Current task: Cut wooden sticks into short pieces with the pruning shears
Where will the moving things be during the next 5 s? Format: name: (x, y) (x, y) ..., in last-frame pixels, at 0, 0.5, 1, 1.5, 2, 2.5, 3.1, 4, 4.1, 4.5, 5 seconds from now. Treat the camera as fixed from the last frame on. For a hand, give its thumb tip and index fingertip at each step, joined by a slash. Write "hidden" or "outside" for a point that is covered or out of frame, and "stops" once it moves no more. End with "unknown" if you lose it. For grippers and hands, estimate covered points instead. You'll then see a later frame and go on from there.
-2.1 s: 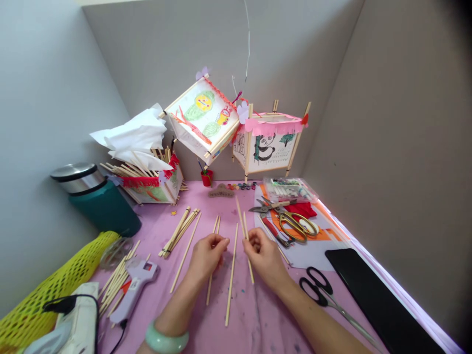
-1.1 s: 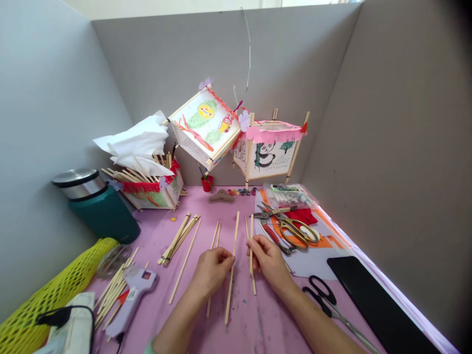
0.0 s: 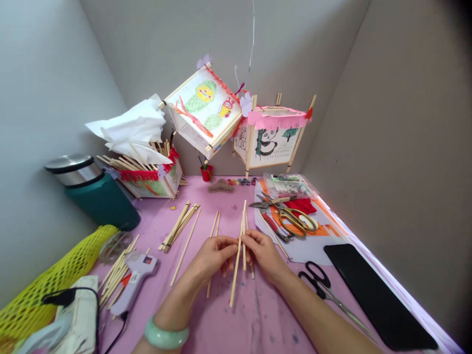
short wooden stick: (244, 242) (242, 239) (243, 240) (240, 242) (241, 247) (239, 249) (245, 248) (252, 231) (251, 227) (252, 226) (252, 202)
left hand: (242, 247)/(243, 249) (245, 253)/(238, 251) (247, 251)/(243, 257) (244, 244)/(240, 255) (245, 251)/(244, 258) (243, 246)/(242, 257) (242, 242)/(240, 250) (245, 244)/(236, 252) (242, 241)/(233, 249) (240, 238)/(232, 246) (237, 247)/(236, 255)
right hand: (240, 235)/(242, 245) (240, 234)/(239, 241) (239, 235)/(241, 242) (237, 239)/(235, 245) (238, 237)/(236, 243) (237, 239)/(235, 244) (245, 229)/(241, 237) (253, 223)/(250, 233) (245, 229)/(244, 238) (242, 230)/(241, 239) (246, 204)/(245, 205)

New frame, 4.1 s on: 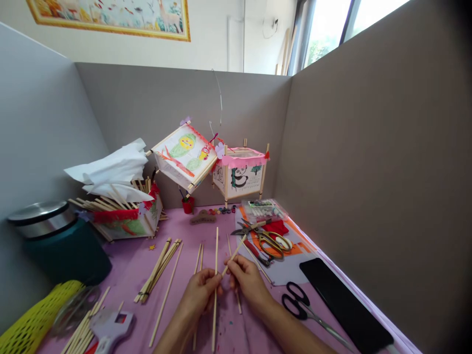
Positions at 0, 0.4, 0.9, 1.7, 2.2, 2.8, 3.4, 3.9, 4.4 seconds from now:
short wooden stick: (234, 256) (235, 255) (232, 231) (191, 228) (171, 201) (170, 172) (173, 173) stops
long wooden stick: (215, 288) (215, 284) (219, 288) (224, 264) stops
left hand: (226, 272)/(219, 283) (224, 269)/(217, 280) (222, 281)/(223, 290) (179, 221)/(186, 221) (174, 195)/(174, 194) (173, 161)/(173, 168) (175, 162)/(176, 169) stops
right hand: (228, 259)/(228, 269) (226, 261)/(226, 271) (226, 234)/(227, 235) (202, 225)/(202, 226) (203, 251)/(201, 254) (194, 291)/(191, 298) stops

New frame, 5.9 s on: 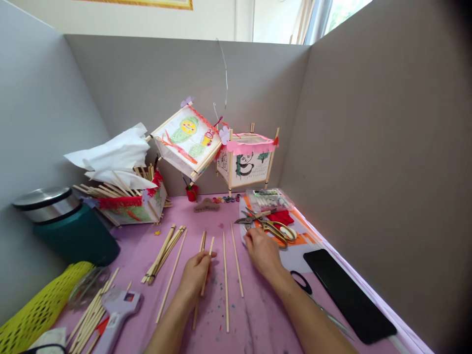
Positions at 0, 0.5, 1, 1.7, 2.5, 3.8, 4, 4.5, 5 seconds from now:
red-handled pruning shears: (253, 224) (254, 224) (262, 235) (228, 263) (235, 266) (228, 273) (229, 274) stops
short wooden stick: (208, 265) (208, 259) (201, 256) (210, 260) (197, 254) (196, 262) stops
left hand: (213, 254)/(217, 254) (213, 255)/(217, 254) (213, 249)/(213, 244) (224, 255)/(229, 266) (205, 246)/(210, 248) (207, 251)/(213, 246) (207, 251)/(213, 248) (210, 252)/(216, 256) (210, 251)/(216, 257)
right hand: (248, 235)/(249, 237) (258, 237)/(259, 236) (276, 234)/(278, 243) (227, 272)/(220, 245) (234, 281)/(244, 282) (240, 287)/(231, 282) (239, 287)/(231, 283) (233, 289)/(236, 285) (242, 290)/(234, 282)

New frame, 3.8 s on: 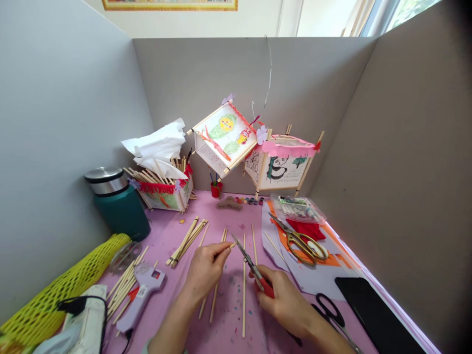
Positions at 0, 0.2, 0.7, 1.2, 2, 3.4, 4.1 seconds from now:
left hand: (231, 248)/(236, 245) (231, 249)/(236, 247) (234, 250)/(239, 256) (235, 250)/(238, 257) (235, 251)/(239, 259) (231, 250)/(235, 261) (233, 248)/(236, 256)

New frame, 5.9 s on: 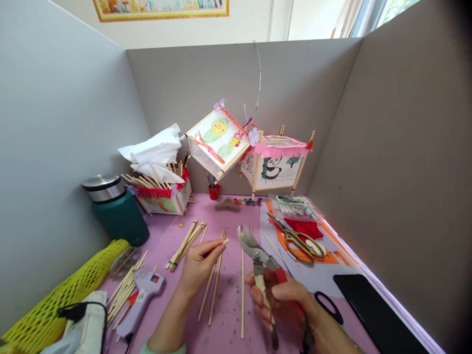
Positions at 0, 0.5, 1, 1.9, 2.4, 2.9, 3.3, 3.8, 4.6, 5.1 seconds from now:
red-handled pruning shears: (268, 272) (266, 268) (275, 266) (254, 277) (254, 277) (256, 274) (256, 272) (253, 275) stops
left hand: (225, 245)/(228, 242) (221, 239)/(227, 241) (225, 241)/(229, 244) (228, 247)/(233, 252) (229, 247)/(228, 262) (228, 246)/(231, 255) (228, 245)/(231, 245) (229, 248)/(231, 247) stops
right hand: (272, 288)/(253, 279) (271, 250)/(246, 264) (277, 280)/(259, 261) (266, 294)/(247, 257) (268, 294)/(246, 260) (266, 290)/(249, 262) (265, 285)/(252, 252) (265, 288)/(250, 254) (264, 284)/(249, 259) (263, 288)/(248, 255)

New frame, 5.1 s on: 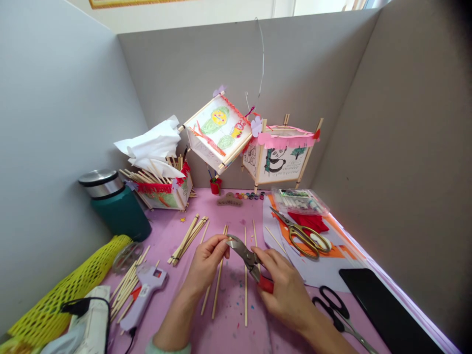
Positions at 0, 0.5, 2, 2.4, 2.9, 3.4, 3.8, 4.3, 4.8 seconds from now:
red-handled pruning shears: (256, 269) (257, 270) (258, 270) (257, 270) (276, 255) (276, 251) stops
short wooden stick: (217, 250) (216, 251) (215, 250) (216, 250) (221, 255) (225, 262) (229, 267) (233, 273) (228, 271)
long wooden stick: (246, 276) (246, 276) (246, 276) (246, 276) (246, 276) (246, 276) (247, 271) (239, 244) (226, 242)
left hand: (229, 241)/(233, 245) (231, 242)/(233, 250) (229, 242)/(233, 244) (229, 242)/(233, 246) (215, 231)/(214, 232) (243, 251)/(244, 255) (250, 270)/(245, 274) (242, 245)/(242, 246) (234, 241)/(230, 247)
right hand: (266, 283)/(251, 250) (268, 284)/(250, 252) (269, 283)/(251, 250) (269, 285)/(250, 253) (269, 263)/(264, 241) (271, 259)/(270, 235) stops

